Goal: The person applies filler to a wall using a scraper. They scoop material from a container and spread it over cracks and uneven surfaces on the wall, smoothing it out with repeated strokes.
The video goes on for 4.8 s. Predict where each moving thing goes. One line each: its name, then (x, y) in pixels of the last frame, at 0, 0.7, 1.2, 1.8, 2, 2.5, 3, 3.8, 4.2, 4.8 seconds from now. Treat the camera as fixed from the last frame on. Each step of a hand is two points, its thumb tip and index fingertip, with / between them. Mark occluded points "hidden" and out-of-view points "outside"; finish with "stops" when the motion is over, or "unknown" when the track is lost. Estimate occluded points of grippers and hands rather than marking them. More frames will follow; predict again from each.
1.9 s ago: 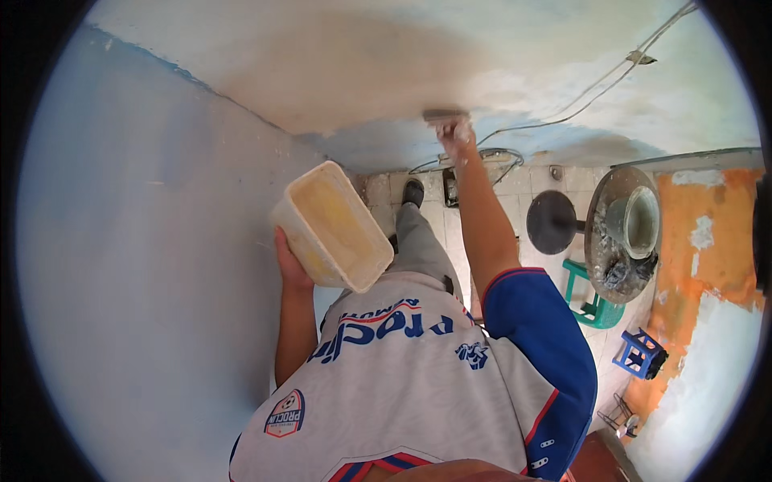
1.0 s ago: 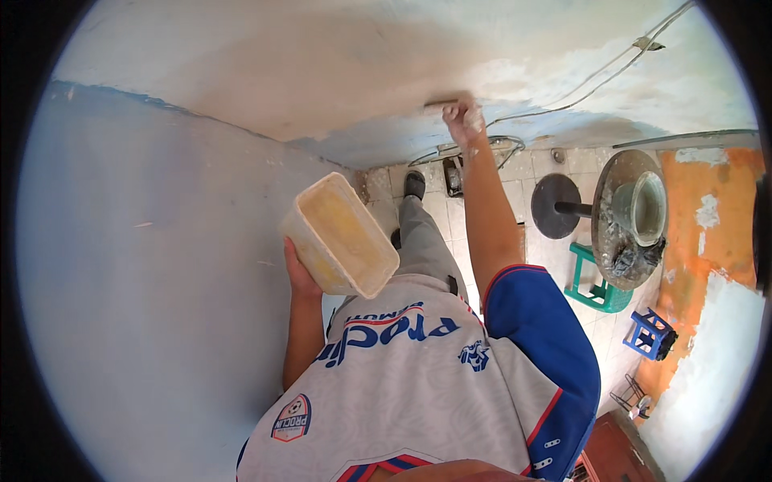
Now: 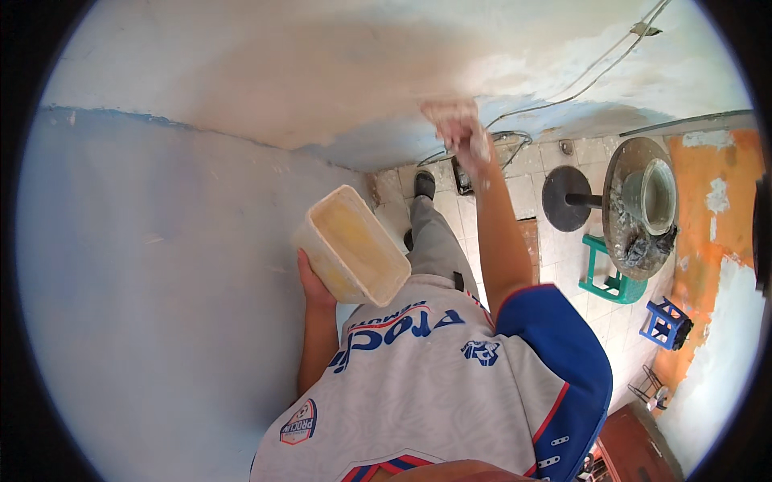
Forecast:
red plastic scraper: (450, 114) (450, 132) (439, 110) (438, 116) (439, 155) (439, 138) (449, 110) (465, 136) (475, 101) (492, 124)
right hand: (464, 111)/(454, 127) (453, 119)/(447, 129) (449, 103)/(441, 115) (458, 118)/(443, 130) (442, 140)/(435, 148) (438, 128)/(436, 136) (451, 101)/(449, 110) (480, 134)/(474, 141) (491, 107)/(485, 117) (498, 126)/(495, 130)

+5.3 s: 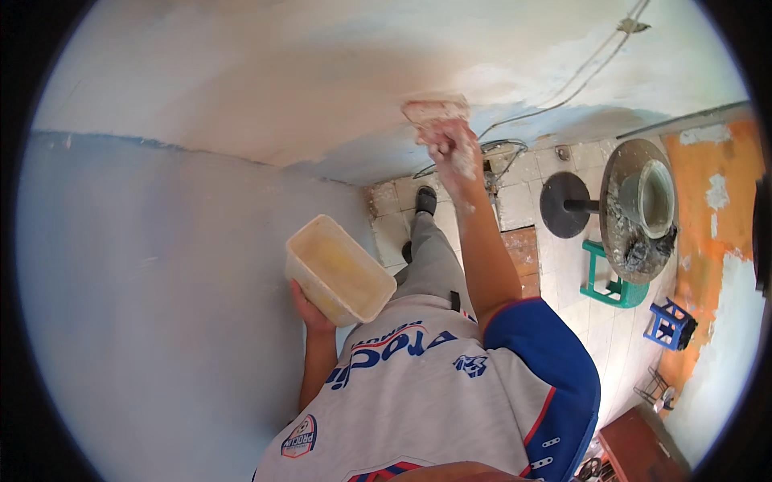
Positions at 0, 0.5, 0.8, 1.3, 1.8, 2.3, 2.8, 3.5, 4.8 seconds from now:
white rectangular plastic tub: (340, 270) (342, 274) (340, 274) (337, 274) (338, 275) (340, 261) (361, 258) (497, 358) (537, 385)
red plastic scraper: (437, 116) (424, 122) (425, 133) (429, 150) (424, 148) (416, 208) (476, 228) (596, 452) (563, 461)
right hand: (446, 127)/(441, 135) (437, 130)/(434, 140) (431, 132)/(428, 141) (432, 141)/(429, 149) (419, 146)/(418, 151) (428, 213)/(425, 214) (508, 253)/(518, 203) (605, 454)/(621, 458) (573, 456)/(572, 459)

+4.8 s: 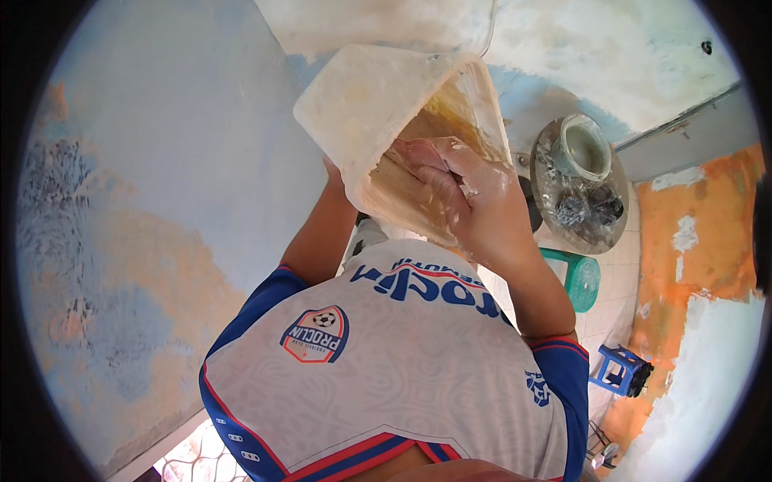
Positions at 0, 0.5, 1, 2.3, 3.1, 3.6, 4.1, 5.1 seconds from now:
white rectangular plastic tub: (402, 135) (399, 148) (408, 125) (362, 63) (373, 75) (392, 82) (393, 83) (472, 147)
red plastic scraper: (416, 157) (418, 180) (469, 155) (418, 11) (466, 47) (488, 63) (489, 58) (546, 146)
left hand: (328, 112)/(368, 91) (330, 124)/(370, 110) (331, 136)/(370, 99) (332, 59)/(328, 49) (350, 67)/(377, 65) (376, 70)/(397, 70) (375, 79)/(396, 76) (446, 117)/(474, 128)
right hand: (439, 175)/(428, 150) (445, 197)/(439, 175) (516, 178)/(506, 162) (438, 17)/(443, 4) (474, 50)/(482, 47) (498, 68)/(502, 64) (507, 65)/(500, 58) (543, 163)/(547, 158)

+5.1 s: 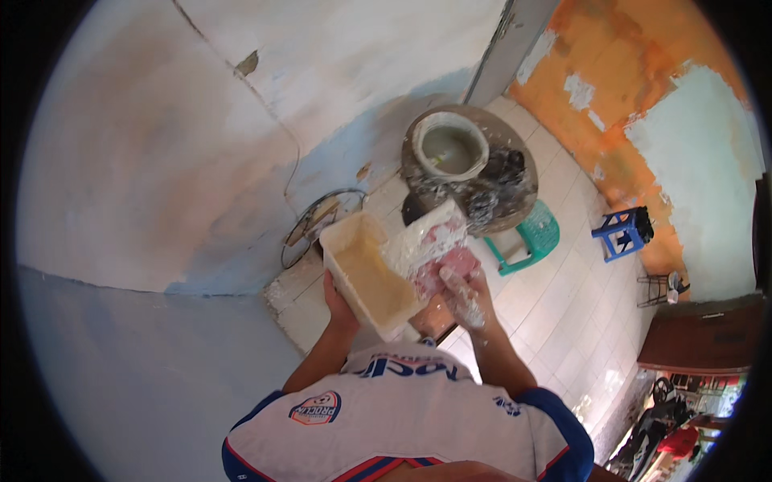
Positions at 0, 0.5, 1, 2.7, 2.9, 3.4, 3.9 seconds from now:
white rectangular plastic tub: (369, 275) (480, 297) (581, 302) (609, 164) (590, 133) (545, 60) (513, 26)
red plastic scraper: (432, 247) (552, 278) (653, 304) (638, 125) (615, 89) (568, 28) outside
left hand: (326, 271)/(355, 253) (444, 289)/(472, 282) (563, 298)/(574, 289) (605, 170)/(601, 162) (587, 137)/(582, 129) (546, 67)/(537, 59) (515, 37)/(505, 24)
right hand: (442, 271)/(442, 255) (558, 298)/(559, 284) (654, 318)/(655, 308) (643, 128)/(639, 123) (621, 92)/(614, 85) (575, 31)/(570, 27) outside

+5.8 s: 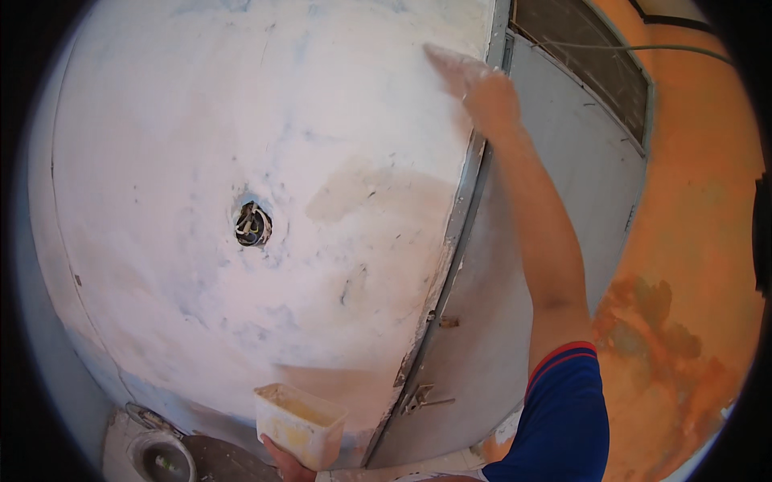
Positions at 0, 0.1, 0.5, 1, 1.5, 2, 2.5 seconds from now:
white rectangular plastic tub: hidden hidden (298, 419) (304, 424) (310, 422) (315, 420) hidden
red plastic scraper: (456, 70) (492, 12) (456, 63) (491, 43) (492, 26) (486, 36) (484, 29)
right hand: (467, 82)/(458, 63) (483, 28)/(472, 11) (469, 66)/(460, 51) (485, 48)/(478, 36) (486, 35)/(480, 21) (483, 44)/(471, 25) (484, 42)/(474, 20)

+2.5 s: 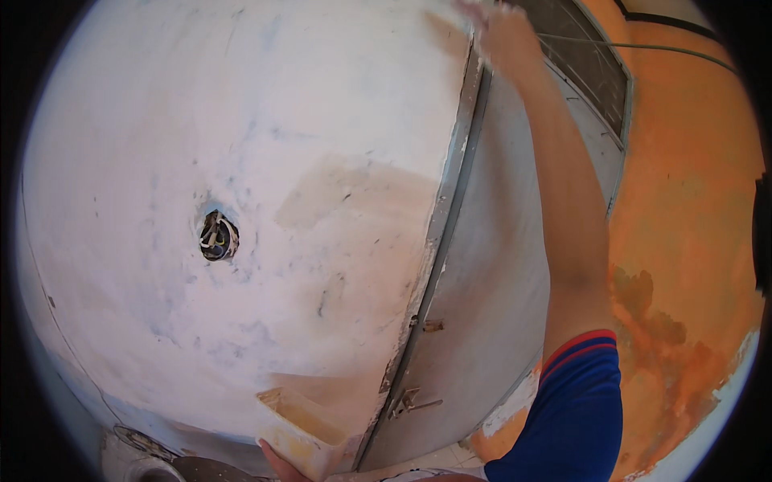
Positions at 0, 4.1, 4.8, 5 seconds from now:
red plastic scraper: (474, 14) (426, 102) (402, 224) (378, 316)
right hand: (474, 28)/(463, 5) (432, 120)/(424, 99) (412, 249)/(395, 226) (401, 348)/(395, 321)

